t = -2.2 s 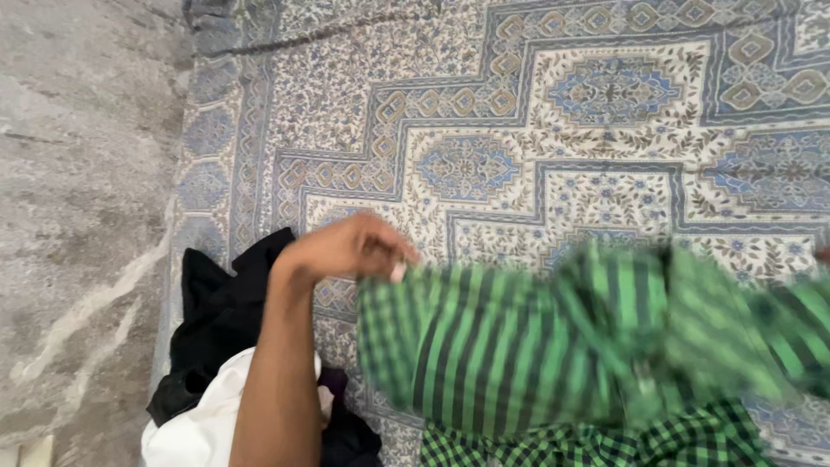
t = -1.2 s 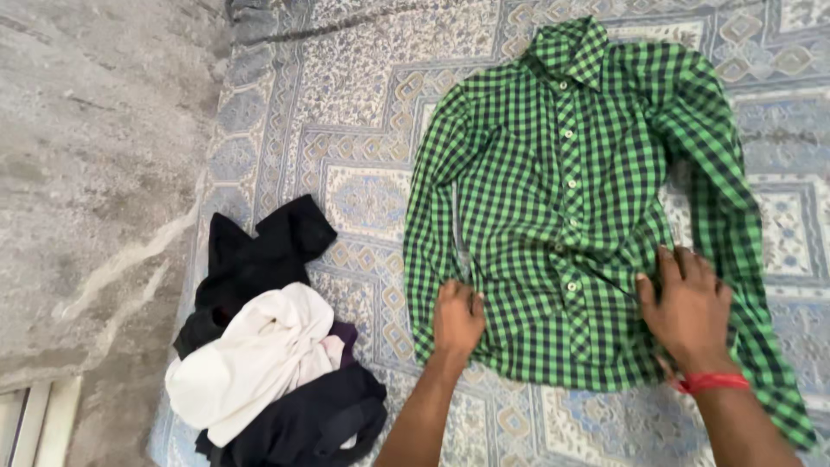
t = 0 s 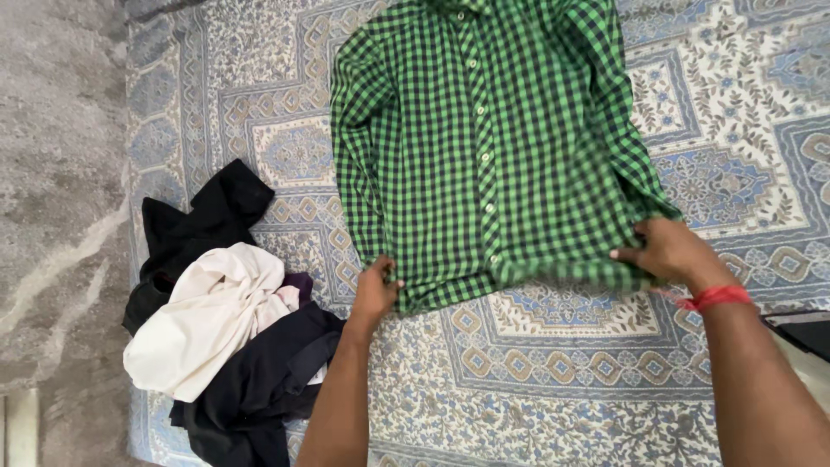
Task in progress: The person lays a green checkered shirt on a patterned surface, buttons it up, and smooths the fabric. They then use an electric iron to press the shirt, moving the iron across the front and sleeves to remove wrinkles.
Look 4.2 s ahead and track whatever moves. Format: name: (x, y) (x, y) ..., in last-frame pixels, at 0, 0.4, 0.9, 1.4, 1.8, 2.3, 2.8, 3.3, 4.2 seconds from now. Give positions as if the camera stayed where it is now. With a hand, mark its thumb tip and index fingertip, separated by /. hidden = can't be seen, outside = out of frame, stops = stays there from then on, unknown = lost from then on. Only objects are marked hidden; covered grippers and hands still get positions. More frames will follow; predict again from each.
green checkered shirt: (486, 149) (493, 142) (483, 138) (490, 129) (489, 130) (494, 134) (481, 152) (479, 178) (478, 182)
left hand: (402, 285)/(396, 267) (524, 247)/(515, 211) (582, 224)/(576, 196) (597, 108)/(590, 75) (621, 108)/(609, 65) (455, 280)/(432, 250) (381, 301)/(373, 296) (387, 299)/(369, 296) (378, 329)/(358, 297)
right hand: (606, 248)/(628, 237) (668, 168)/(672, 172) (688, 121)/(677, 145) (633, 204)/(636, 211) (642, 270)/(640, 275) (600, 269)/(628, 234) (548, 260)/(540, 241) (572, 317)/(577, 310) (652, 317)/(646, 298)

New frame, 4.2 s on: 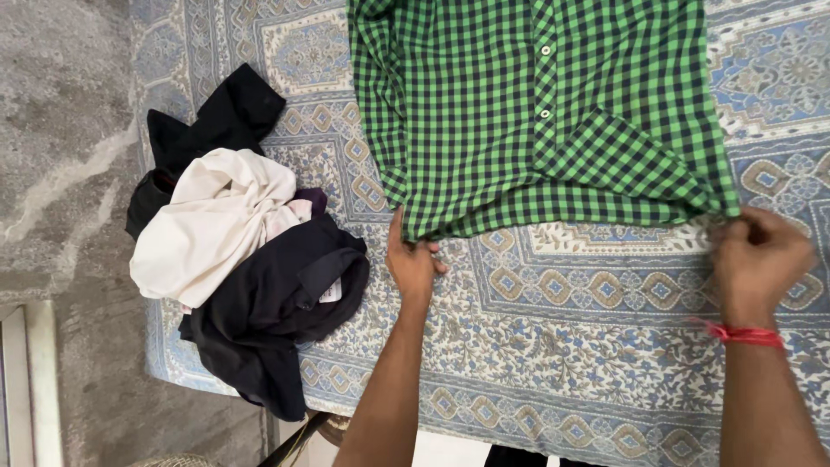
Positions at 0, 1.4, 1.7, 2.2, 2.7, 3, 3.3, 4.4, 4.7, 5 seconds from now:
green checkered shirt: (542, 71) (550, 80) (548, 84) (551, 79) (551, 97) (552, 93) (541, 98) (541, 108) (546, 112) (541, 104)
left hand: (421, 245)/(399, 212) (485, 210)/(465, 205) (473, 232)/(439, 232) (533, 206)/(527, 174) (482, 194)/(481, 181) (462, 197)/(469, 191) (434, 196)/(429, 174) (409, 195)/(407, 185) (419, 199)/(419, 196) (409, 220)/(403, 212)
right hand: (742, 226)/(736, 205) (650, 199)/(676, 198) (660, 230)/(685, 219) (599, 169)/(634, 121) (598, 249)/(593, 228) (570, 247)/(570, 218) (487, 223)/(481, 183) (488, 183)/(493, 172) (519, 216)/(517, 199) (559, 226)/(540, 193)

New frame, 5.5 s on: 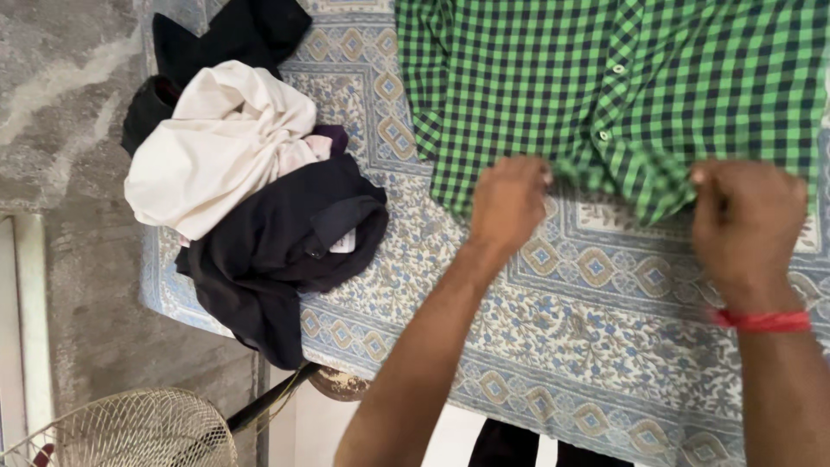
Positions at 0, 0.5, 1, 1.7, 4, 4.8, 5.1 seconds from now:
green checkered shirt: (620, 58) (615, 71) (614, 65) (616, 8) outside outside (609, 1)
left hand: (531, 182)/(548, 169) (564, 202)/(587, 180) (570, 221)/(587, 208) (631, 219)/(614, 212) outside (552, 197)/(567, 181) (560, 205)/(562, 192)
right hand: (711, 179)/(703, 177) (654, 212)/(661, 204) (681, 234)/(672, 204) (646, 192)/(643, 173) outside (626, 159)/(625, 144) (605, 181)/(593, 173)

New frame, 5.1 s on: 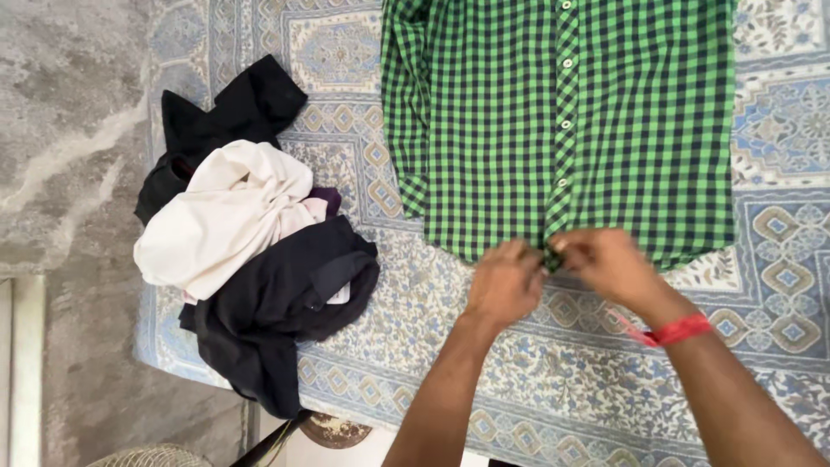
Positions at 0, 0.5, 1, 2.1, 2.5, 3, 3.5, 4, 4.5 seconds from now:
green checkered shirt: (565, 84) (570, 87) (562, 96) (586, 65) (579, 31) (572, 15) (565, 14) stops
left hand: (532, 268)/(533, 255) (421, 224)/(416, 224) (496, 229)/(489, 192) (601, 19)/outside outside outside outside outside outside
right hand: (573, 245)/(562, 237) (708, 229)/(731, 230) (652, 211)/(688, 181) (629, 16)/outside outside outside outside outside outside

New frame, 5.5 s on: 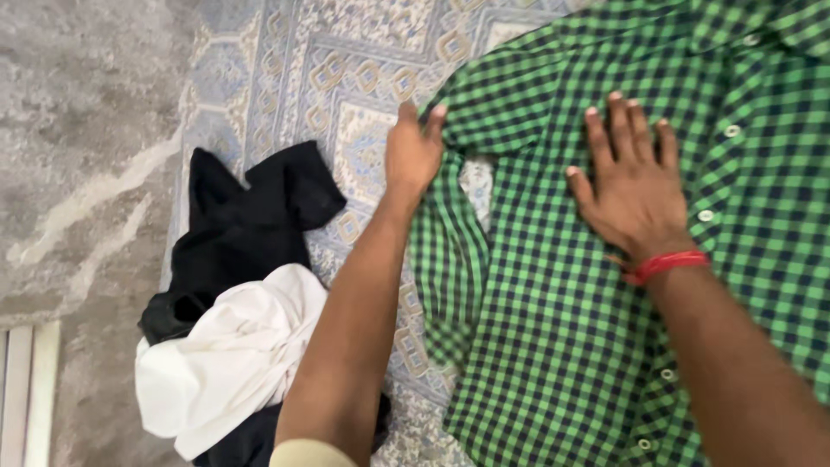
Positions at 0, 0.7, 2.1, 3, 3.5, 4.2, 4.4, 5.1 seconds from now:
green checkered shirt: (694, 240) (692, 254) (676, 264) (676, 289) (668, 285) (662, 278) stops
left hand: (443, 118)/(417, 121) (494, 154)/(491, 107) (647, 37)/outside (527, 241)/(526, 194) (493, 357)/(486, 311) (563, 409)/(562, 363) outside/(636, 458) outside
right hand: (571, 172)/(593, 113) (567, 177)/(608, 115) (574, 159)/(615, 106) (553, 319)/(580, 269) (557, 312)/(581, 265) outside outside outside

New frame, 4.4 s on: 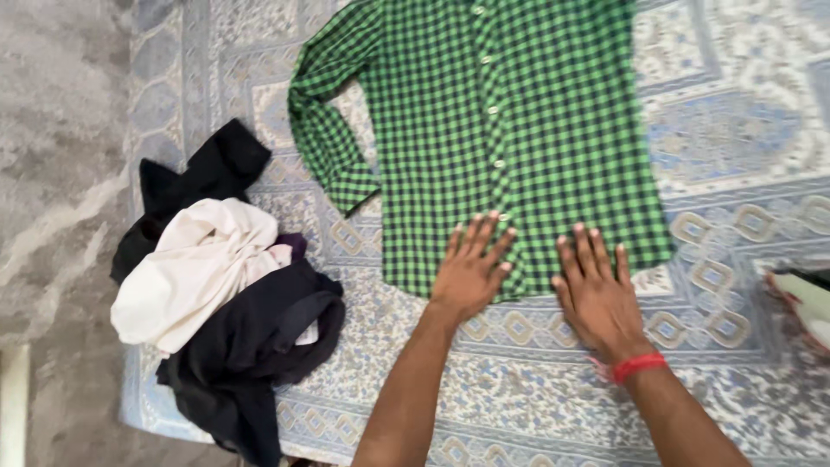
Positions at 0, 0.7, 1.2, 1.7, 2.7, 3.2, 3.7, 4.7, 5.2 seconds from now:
white and orange electric iron: (807, 306) outside (668, 153) outside outside outside outside outside outside
left hand: (508, 260)/(511, 224) (620, 284)/(601, 262) (554, 132)/(546, 121) (515, 7)/outside (506, 4)/outside stops
right hand: (558, 275)/(567, 238) outside (668, 107)/(649, 135) outside outside outside outside outside outside

